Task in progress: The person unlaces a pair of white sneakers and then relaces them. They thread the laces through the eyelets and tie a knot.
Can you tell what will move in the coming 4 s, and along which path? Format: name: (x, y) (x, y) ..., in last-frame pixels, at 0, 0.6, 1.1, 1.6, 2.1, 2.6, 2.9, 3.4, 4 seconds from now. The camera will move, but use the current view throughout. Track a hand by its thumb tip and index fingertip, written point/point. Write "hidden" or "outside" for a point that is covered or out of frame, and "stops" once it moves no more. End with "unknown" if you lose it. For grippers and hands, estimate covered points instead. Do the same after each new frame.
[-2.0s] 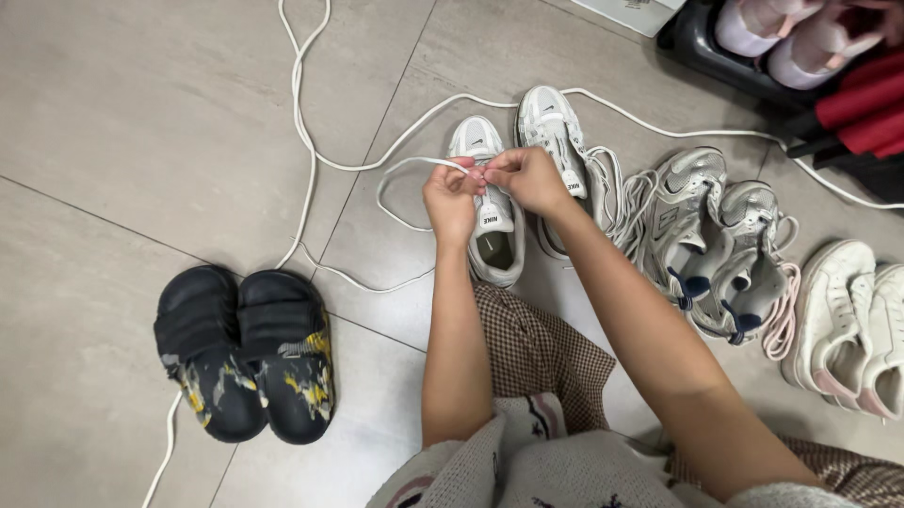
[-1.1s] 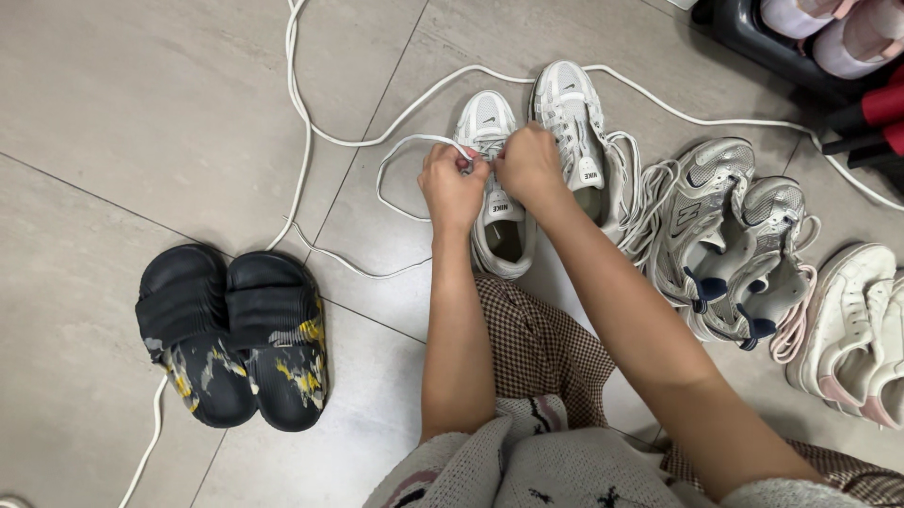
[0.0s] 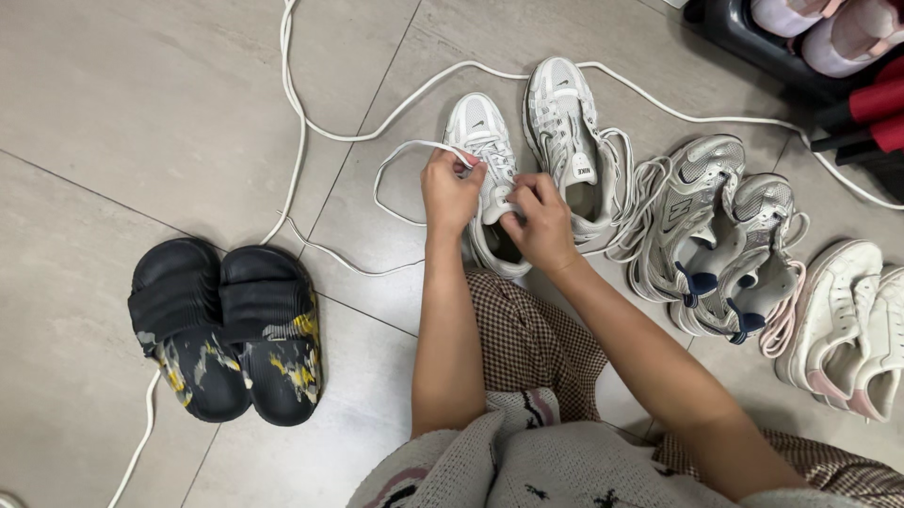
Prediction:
white Nike sneaker: (489, 183) (491, 186) (491, 186) (492, 186) (492, 185) (499, 190) (506, 190) stops
white shoelace: (466, 157) (468, 165) (471, 159) (471, 156) (477, 157) (532, 140) (511, 165) (511, 170) (489, 184)
left hand: (484, 165)/(474, 164) (479, 170)/(471, 169) (488, 165)/(481, 167) (487, 161)/(482, 167) (488, 167)/(479, 163) (529, 144)/(532, 134) (509, 150)/(516, 141) (507, 153)/(516, 156) (510, 156)/(517, 158)
right hand: (509, 211)/(514, 198) (513, 210)/(516, 198) (512, 210)/(512, 197) (503, 169)/(501, 161) (507, 158)/(511, 155) (550, 140)/(550, 133) (520, 187)/(532, 176) (524, 186)/(533, 175) (527, 183)/(533, 176)

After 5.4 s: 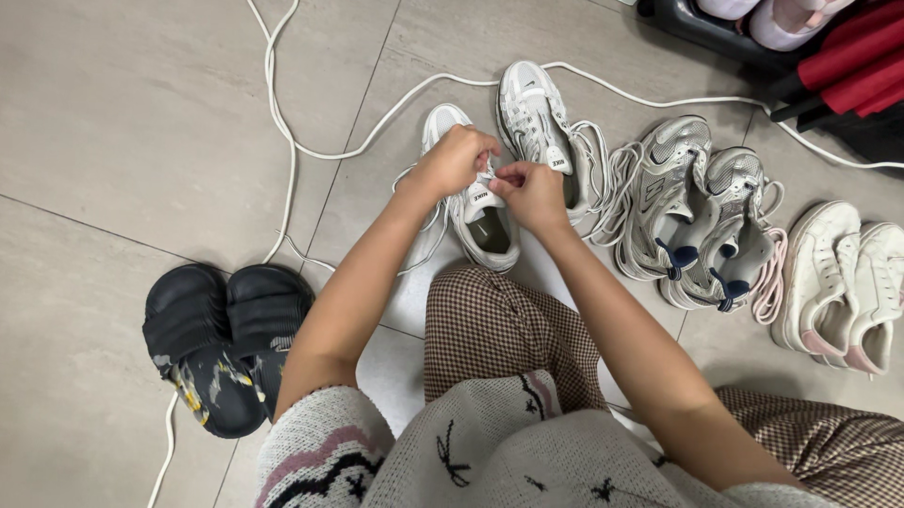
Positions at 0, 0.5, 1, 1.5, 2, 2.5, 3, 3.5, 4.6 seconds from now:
white Nike sneaker: (472, 188) (463, 187) (464, 199) (489, 207) (472, 220) (469, 201) (467, 199) (468, 195) (470, 190)
white shoelace: (483, 169) (461, 168) (490, 180) (568, 176) (582, 201) (485, 172) (475, 164) (476, 162) (466, 179)
left hand: (474, 163)/(492, 155) (493, 195)/(479, 178) (491, 211)/(473, 202) (471, 226)/(466, 213) (462, 229)/(453, 207) (464, 210)/(449, 178) (460, 187)/(452, 189) (461, 184)/(453, 182) (464, 198)/(452, 204)
right hand: (493, 182)/(502, 174) (493, 174)/(502, 177) (643, 98)/(629, 112) (861, 82)/(854, 105) (856, 146)/(809, 171) (496, 183)/(502, 173) (484, 174)/(492, 173) (487, 168)/(493, 159) (476, 176)/(472, 171)

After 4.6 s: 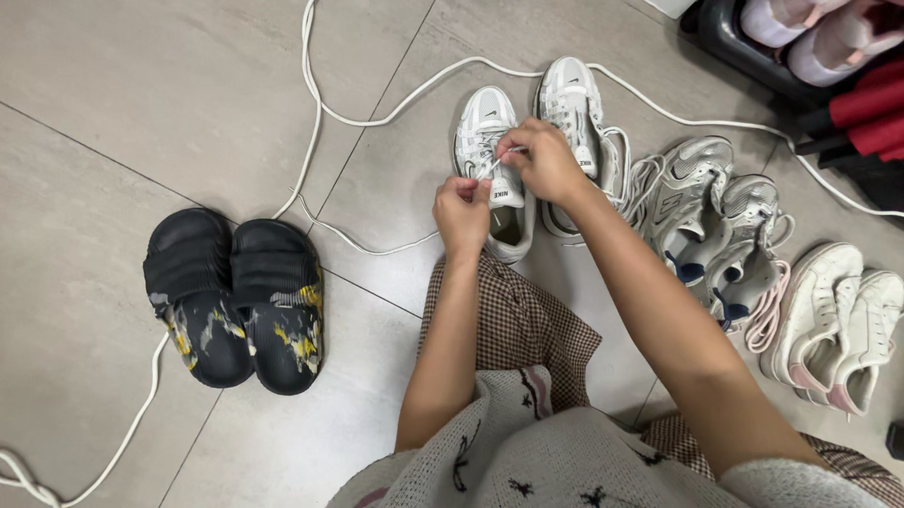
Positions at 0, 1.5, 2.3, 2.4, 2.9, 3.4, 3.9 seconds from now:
white shoelace: (493, 162) (489, 155) (493, 156) (494, 157) (495, 156) (468, 183) (464, 193)
left hand: (487, 181)/(473, 185) (485, 185)/(476, 178) (490, 178)/(487, 168) (490, 178)/(487, 168) (483, 169)/(478, 167) (288, 211)/(303, 207) (364, 186)/(370, 189)
right hand: (505, 161)/(501, 154) (511, 165)/(511, 161) (508, 165)/(506, 164) (508, 165)/(506, 165) (514, 184)/(522, 160) (537, 198)/(530, 187) (537, 198)/(529, 190)

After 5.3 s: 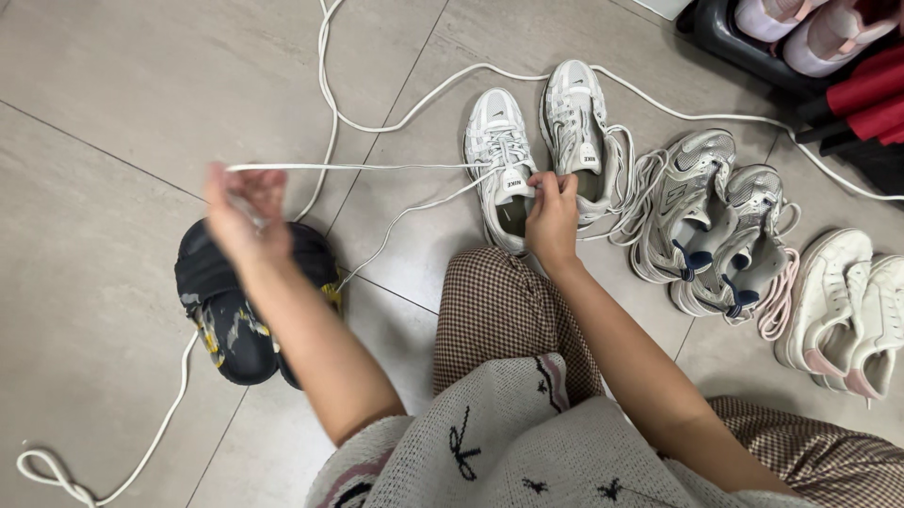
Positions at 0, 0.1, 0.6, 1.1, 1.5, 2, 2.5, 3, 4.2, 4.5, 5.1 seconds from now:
white shoelace: (452, 167) (452, 166) (466, 151) (478, 152) (491, 168) (495, 178) (491, 166) (499, 166) (521, 159) (515, 156) (521, 139)
left hand: (212, 172)/(238, 184) (167, 178)/(201, 190) (473, 160)/(476, 148) (495, 166)/(490, 160) (484, 164)/(488, 159) (491, 163)/(492, 160) (493, 163)/(495, 164) (503, 190)/(473, 166) (484, 157)/(486, 132) (479, 156)/(468, 150) (516, 174)/(496, 161)
right hand: (540, 190)/(533, 183) (540, 189)/(533, 182) (507, 178)/(516, 169) (509, 170)/(515, 167) (516, 167)/(518, 166) (516, 166)/(519, 166) (519, 167)/(516, 162) (550, 150)/(551, 149) (620, 153)/(606, 138) (572, 158)/(565, 137) (550, 49)/(536, 36)

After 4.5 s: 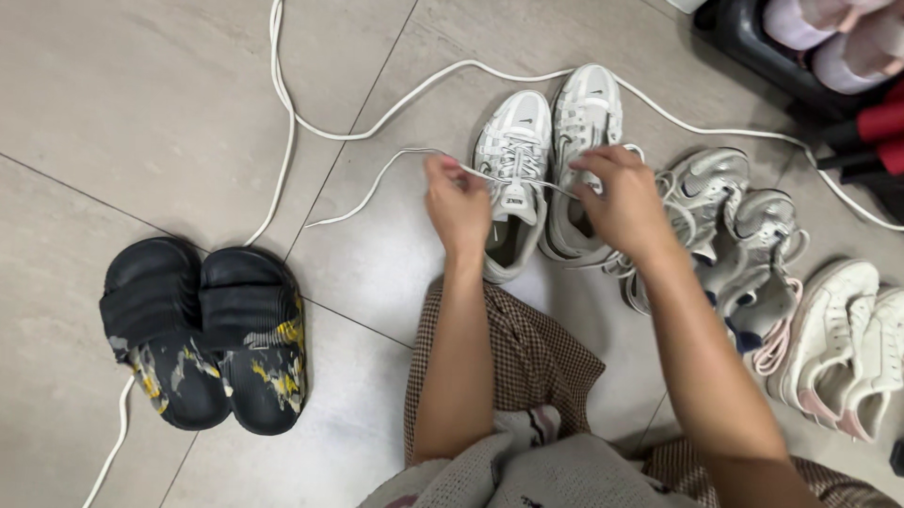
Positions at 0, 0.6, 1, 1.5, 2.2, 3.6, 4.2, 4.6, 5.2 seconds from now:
white Nike sneaker: (513, 183) (515, 180) (514, 181) (516, 180) (511, 181) (509, 176) (478, 178) (475, 184) (479, 186)
white shoelace: (511, 179) (520, 162) (531, 169) (515, 168) (512, 164) (505, 177) (475, 181) (472, 189) (458, 208)
left hand: (471, 174)/(459, 167) (511, 197)/(490, 181) (501, 192)/(493, 184) (488, 179)/(487, 178) (488, 180)/(488, 178) (481, 169)/(484, 170) (393, 170)/(398, 173) (455, 223)/(455, 220) (384, 321)/(384, 332)
right hand: (576, 189)/(570, 163) (559, 61)/(544, 44) outside (519, 187)/(518, 174) (521, 193)/(525, 183) (500, 191)/(514, 176) (521, 205)/(536, 195) (527, 191)/(536, 185) (525, 195)/(535, 191)

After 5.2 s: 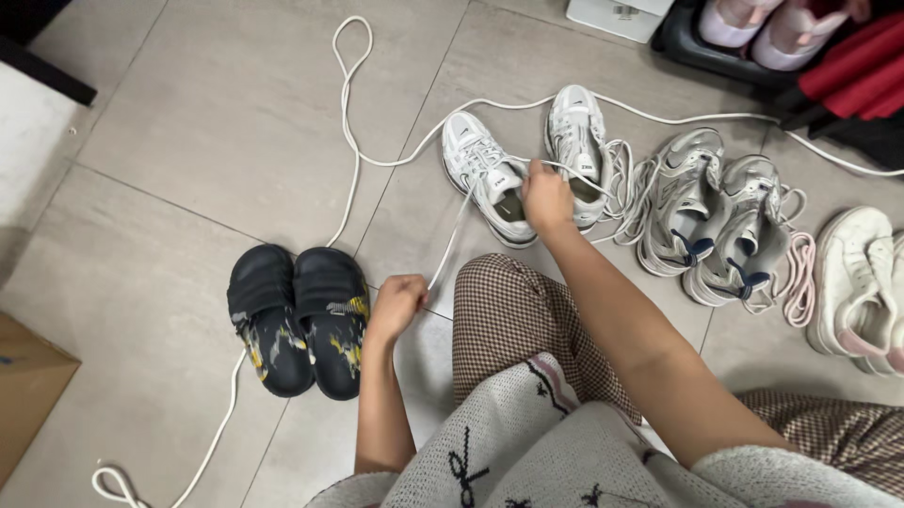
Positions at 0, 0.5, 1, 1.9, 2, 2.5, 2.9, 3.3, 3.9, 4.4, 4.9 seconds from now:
white Nike sneaker: (489, 179) (482, 169) (492, 176) (494, 174) (490, 172) (489, 169) (489, 166) (489, 161) (490, 161) (490, 166) (496, 169)
white shoelace: (470, 190) (538, 157) (483, 142) (510, 154) (505, 148) (502, 145) (503, 145) (504, 144) (508, 147) (518, 158) (509, 158)
left hand: (421, 288)/(422, 299) (528, 148)/(534, 132) (541, 71)/(544, 81) (505, 154)/(511, 151) (502, 156)/(507, 152) (503, 153)/(496, 148) (503, 152)/(500, 145) (500, 153)/(492, 137) (509, 150)/(503, 136) (500, 168)/(456, 146) (475, 184)/(459, 186)
right hand: (526, 179)/(534, 175) (525, 179)/(532, 176) (522, 176)/(533, 178) (516, 162)/(520, 158) (519, 158)/(521, 158) (521, 153)/(522, 158) (518, 151)/(520, 154) (516, 151)/(518, 149) (528, 139)/(526, 146) (783, 39)/(749, 57) (705, 79)/(688, 86)

